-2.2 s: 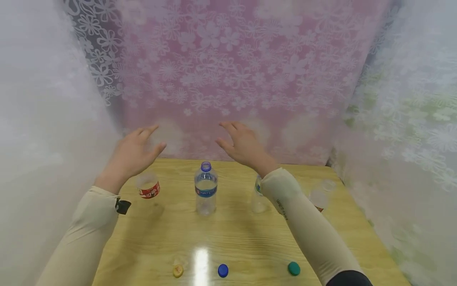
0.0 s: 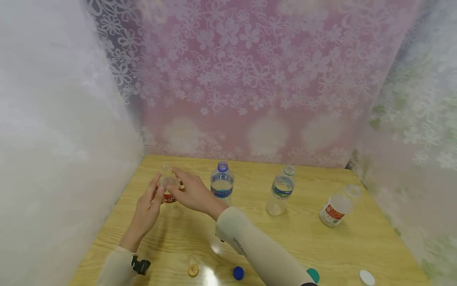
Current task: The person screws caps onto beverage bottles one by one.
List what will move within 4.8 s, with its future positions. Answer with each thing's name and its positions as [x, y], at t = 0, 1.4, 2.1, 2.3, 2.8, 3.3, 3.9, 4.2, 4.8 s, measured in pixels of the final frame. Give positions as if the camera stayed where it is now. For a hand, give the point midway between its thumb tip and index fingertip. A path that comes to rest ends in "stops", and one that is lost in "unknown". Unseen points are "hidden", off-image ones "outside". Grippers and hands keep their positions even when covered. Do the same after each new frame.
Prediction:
clear cola bottle with red label: [170, 195] [199, 220] stops
left hand: [167, 181] [199, 202] stops
right hand: [175, 176] [204, 200] [214, 219] [210, 237] [199, 261] [198, 260] [197, 265] [197, 265] [202, 266]

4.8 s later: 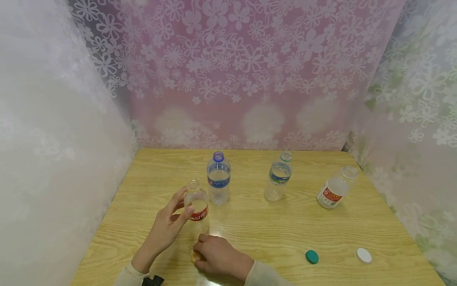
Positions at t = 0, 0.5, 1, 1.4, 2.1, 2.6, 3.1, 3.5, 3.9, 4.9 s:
yellow bottle cap: [196, 256] [199, 249] [214, 225] [220, 197] [203, 177] [195, 181] [192, 184] stops
right hand: [202, 258] [205, 250] [219, 228] [223, 201] [206, 180] [198, 184] [196, 187] [195, 186] [198, 189] [197, 185]

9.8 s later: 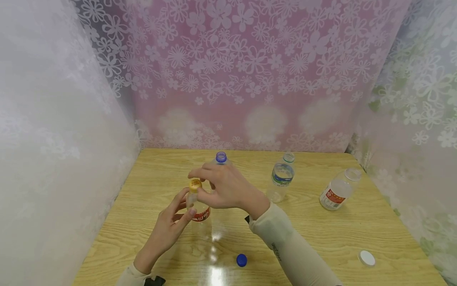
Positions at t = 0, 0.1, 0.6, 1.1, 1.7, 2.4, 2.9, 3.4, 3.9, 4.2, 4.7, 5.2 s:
clear cola bottle with red label: [201, 214] [200, 214] [200, 214] [201, 214] [201, 214] [200, 214] [199, 214] [194, 207] [175, 180] [173, 174] [172, 174] [169, 178]
yellow bottle cap: [195, 184] [195, 184] [195, 185] [196, 186] [195, 185] [195, 184] [194, 185] [188, 177] [168, 151] [165, 145] [165, 146] [162, 151]
left hand: [197, 198] [197, 198] [198, 198] [199, 199] [197, 200] [199, 200] [199, 200] [191, 193] [173, 168] [171, 161] [170, 161] [163, 162]
right hand: [199, 183] [200, 184] [203, 187] [204, 188] [202, 188] [204, 191] [203, 197] [197, 190] [180, 164] [176, 158] [174, 158] [177, 161]

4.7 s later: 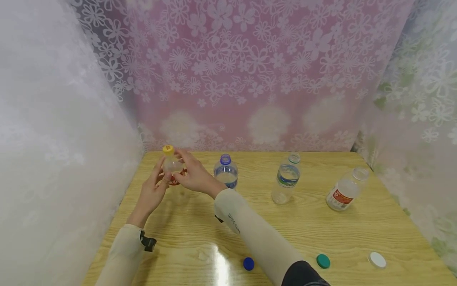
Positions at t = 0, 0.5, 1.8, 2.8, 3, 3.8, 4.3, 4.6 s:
water bottle with blue label and blue neck: [226, 181] [226, 181] [226, 181] [226, 182] [226, 183] [222, 209] [222, 225] [221, 226]
left hand: [173, 164] [167, 165] [222, 181] [228, 176] [228, 176] [221, 200] [220, 213] [219, 215]
right hand: [177, 161] [180, 164] [244, 162] [234, 167] [235, 168] [229, 193] [228, 207] [226, 210]

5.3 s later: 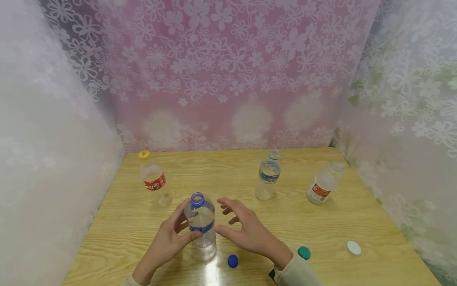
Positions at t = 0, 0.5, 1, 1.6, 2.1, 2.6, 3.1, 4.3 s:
blue bottle cap: [233, 261] [233, 261] [233, 258] [229, 216] [208, 193] [197, 197] stops
right hand: [221, 213] [231, 246] [237, 261] [234, 221] [213, 198] [202, 199] [204, 201] [201, 198]

